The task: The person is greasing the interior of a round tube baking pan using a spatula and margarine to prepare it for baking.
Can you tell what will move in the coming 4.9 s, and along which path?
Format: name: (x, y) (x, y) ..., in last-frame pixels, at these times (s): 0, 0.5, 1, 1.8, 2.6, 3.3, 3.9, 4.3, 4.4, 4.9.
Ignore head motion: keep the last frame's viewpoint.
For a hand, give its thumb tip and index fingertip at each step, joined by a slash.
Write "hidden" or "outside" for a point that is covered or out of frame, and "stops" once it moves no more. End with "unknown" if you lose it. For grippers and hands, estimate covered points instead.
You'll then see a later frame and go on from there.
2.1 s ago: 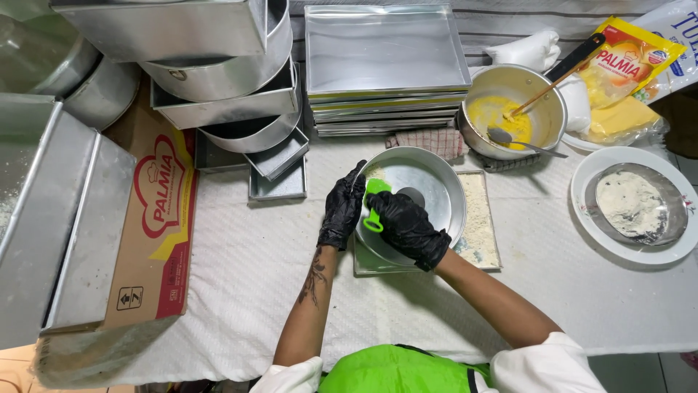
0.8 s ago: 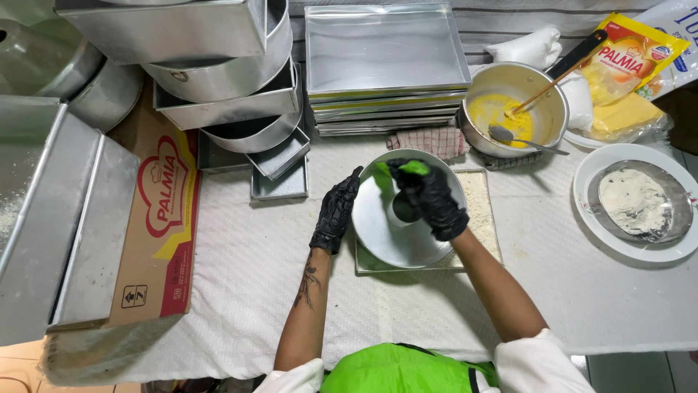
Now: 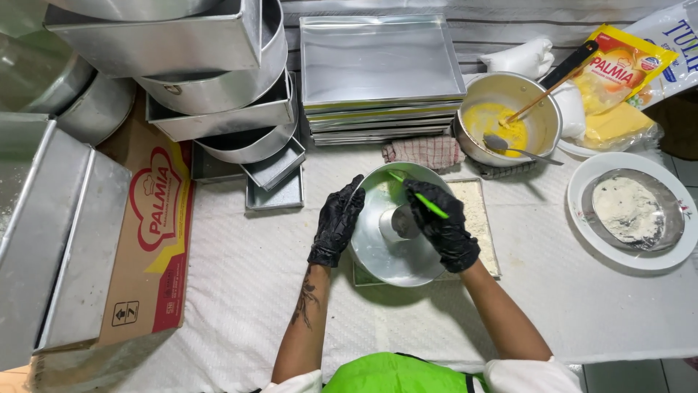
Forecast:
round aluminum tube pan: (404, 224) (391, 219) (365, 212) (391, 198) stops
green plastic spatula: (418, 194) (453, 201) (437, 214) (450, 227) (469, 245) (468, 175) (456, 194) (445, 191) (439, 200) (450, 167)
left hand: (368, 186)/(365, 174) (351, 194)/(335, 178) (347, 175)/(333, 158) (422, 169)/(420, 137) (412, 171)/(418, 144) (421, 169)/(417, 148) (444, 160)/(428, 155) (445, 160)/(431, 153) stops
right hand: (405, 203)/(401, 189) (444, 197)/(455, 190) (451, 209)/(457, 200) (454, 238)/(455, 230) (477, 258)/(480, 245) (484, 200)/(480, 175) (460, 225)/(462, 194) (450, 214)/(452, 186) (443, 220)/(445, 195) (455, 196)/(456, 164)

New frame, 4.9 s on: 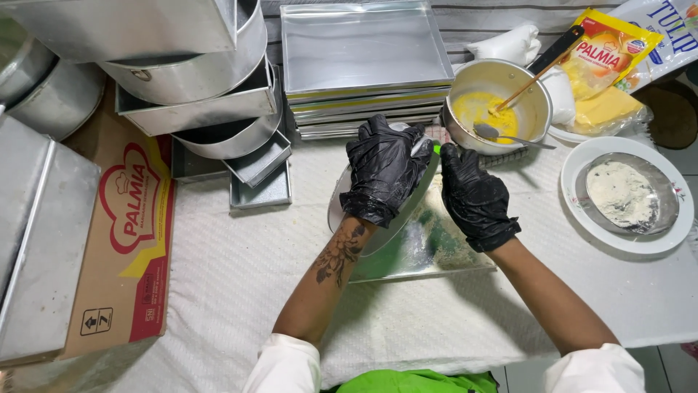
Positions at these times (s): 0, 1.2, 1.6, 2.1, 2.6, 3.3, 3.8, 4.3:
round aluminum tube pan: (384, 188) (382, 184) (382, 185) (381, 185) (381, 186) (380, 191) (366, 183) (369, 178)
green plastic spatula: (441, 153) (445, 181) (445, 181) (453, 170) (444, 177) (431, 212) (457, 215) (415, 161)
left hand: (435, 148)/(418, 133) (436, 142)/(399, 117) (432, 146)/(401, 123) (419, 148)/(415, 131) (427, 153)/(420, 128) (409, 160)/(404, 135) (377, 151)/(376, 127) (388, 147)/(383, 119)
right hand: (446, 183)/(446, 149) (444, 195)/(452, 178) (450, 193)/(460, 193) (451, 188)/(461, 189) (449, 198)/(456, 193) (432, 225)/(429, 201) (462, 219)/(465, 211) (416, 183)/(424, 163)

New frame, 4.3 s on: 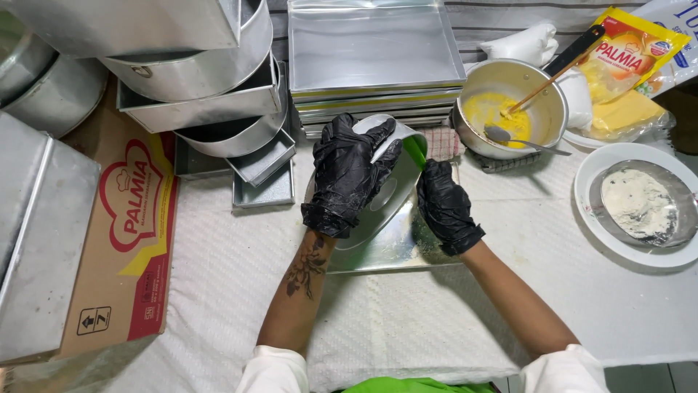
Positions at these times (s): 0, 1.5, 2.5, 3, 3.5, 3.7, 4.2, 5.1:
round aluminum tube pan: (373, 181) (350, 158) (320, 130) (318, 137) (320, 134) (316, 134) (349, 158) (355, 178)
green plastic spatula: (422, 163) (440, 211) (341, 219) (398, 193) (360, 206) (366, 236) (397, 250) (449, 226)
left hand: (393, 150)/(389, 121) (314, 171)/(332, 135) (264, 169)/(258, 105) (260, 165)/(261, 110) (261, 173)/(264, 108) (269, 168)/(269, 111) (314, 152)/(312, 117) (319, 162)/(328, 122)
right hand: (423, 185)/(431, 165) (441, 221)/(440, 198) (354, 227)/(348, 231) (393, 207)/(391, 207) (373, 216)/(371, 210) (368, 238)/(368, 222) (391, 252)/(393, 240) (444, 228)/(453, 218)

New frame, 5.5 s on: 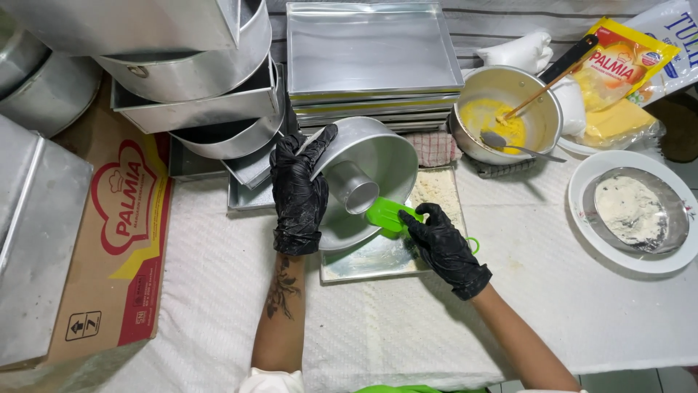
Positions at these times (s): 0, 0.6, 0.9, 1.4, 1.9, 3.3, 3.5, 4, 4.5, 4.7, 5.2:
round aluminum tube pan: (353, 183) (351, 182) (351, 182) (377, 178) (383, 213) (365, 174) (367, 173) (368, 174) stops
green plastic spatula: (412, 223) (421, 228) (431, 241) (417, 243) hidden (415, 149) (396, 187) (396, 179) (426, 141) (412, 177) (431, 178)
left hand: (319, 175)/(329, 133) (321, 178)/(329, 134) (321, 179)/(327, 140) (353, 201)/(366, 165) (386, 221)/(380, 202) (369, 176)/(363, 123) (367, 178)/(366, 129) (383, 154)/(359, 121) (384, 142)/(360, 111) (390, 135)/(360, 111) (421, 143)/(376, 109)
right hand: (416, 233)/(407, 217) (422, 236)/(422, 223) (427, 240)/(429, 231) (432, 263)/(423, 246) (424, 259)/(422, 251) (423, 193)/(422, 173) (403, 211)/(401, 190) (408, 203)/(409, 189) (442, 178)/(430, 145) (418, 195)/(431, 174) (436, 193)/(447, 183)

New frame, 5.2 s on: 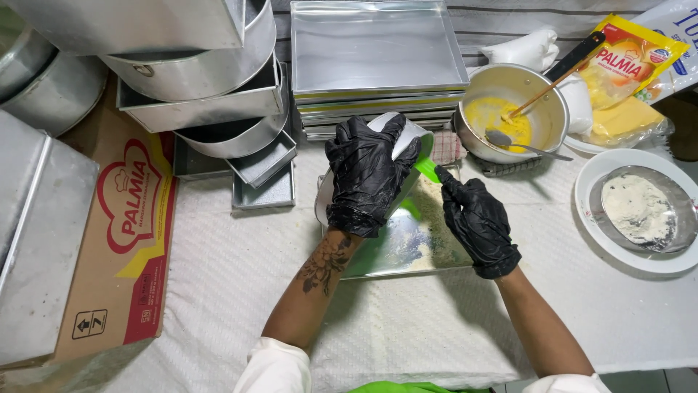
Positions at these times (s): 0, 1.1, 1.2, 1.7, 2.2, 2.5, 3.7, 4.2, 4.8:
green plastic spatula: (436, 177) (439, 188) (452, 174) (432, 205) (423, 221) (424, 223) (424, 214) (426, 177) (430, 173)
left hand: (426, 141)/(381, 108) (427, 146)/(405, 119) (427, 147)/(406, 120) (415, 144)/(395, 114) (408, 145)/(380, 116) (410, 152)/(391, 122) (412, 153)/(375, 119) (405, 156)/(383, 116) (394, 166)/(374, 124)
right hand: (441, 192)/(452, 182) (443, 201)/(451, 191) (441, 201)/(458, 186) (428, 225)/(434, 201) (431, 237)/(431, 215) (429, 230)/(433, 213) (437, 230)/(426, 207) (427, 200)/(434, 176) (422, 190)/(425, 174)

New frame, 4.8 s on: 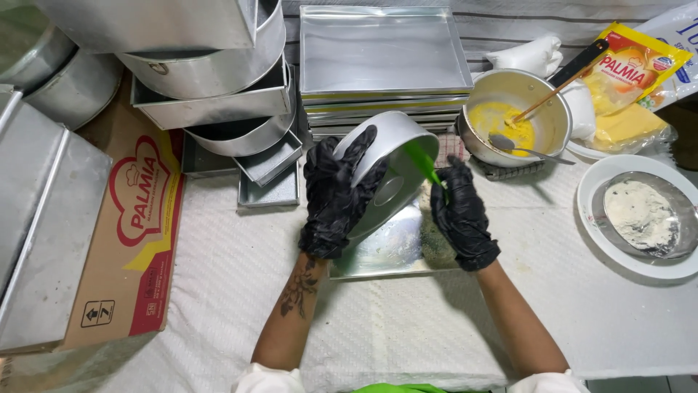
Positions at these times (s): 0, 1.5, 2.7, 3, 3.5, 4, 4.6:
round aluminum tube pan: (378, 178) (382, 177) (381, 176) (383, 173) (388, 173) (392, 218) (370, 174)
green plastic spatula: (432, 175) (428, 182) (412, 184) (428, 181) (418, 222) (419, 191) (420, 154)
left hand: (397, 165)/(378, 125) (372, 187)/(377, 153) (392, 195)/(372, 155) (398, 195)/(375, 157) (398, 206)/(368, 173) (388, 240)/(378, 221) (354, 176)/(351, 136)
right hand: (424, 191)/(427, 175) (419, 207)/(424, 193) (409, 200)/(413, 180) (419, 199)/(425, 180) (414, 228)/(417, 219) (462, 269)/(463, 239) (419, 194)/(425, 180)

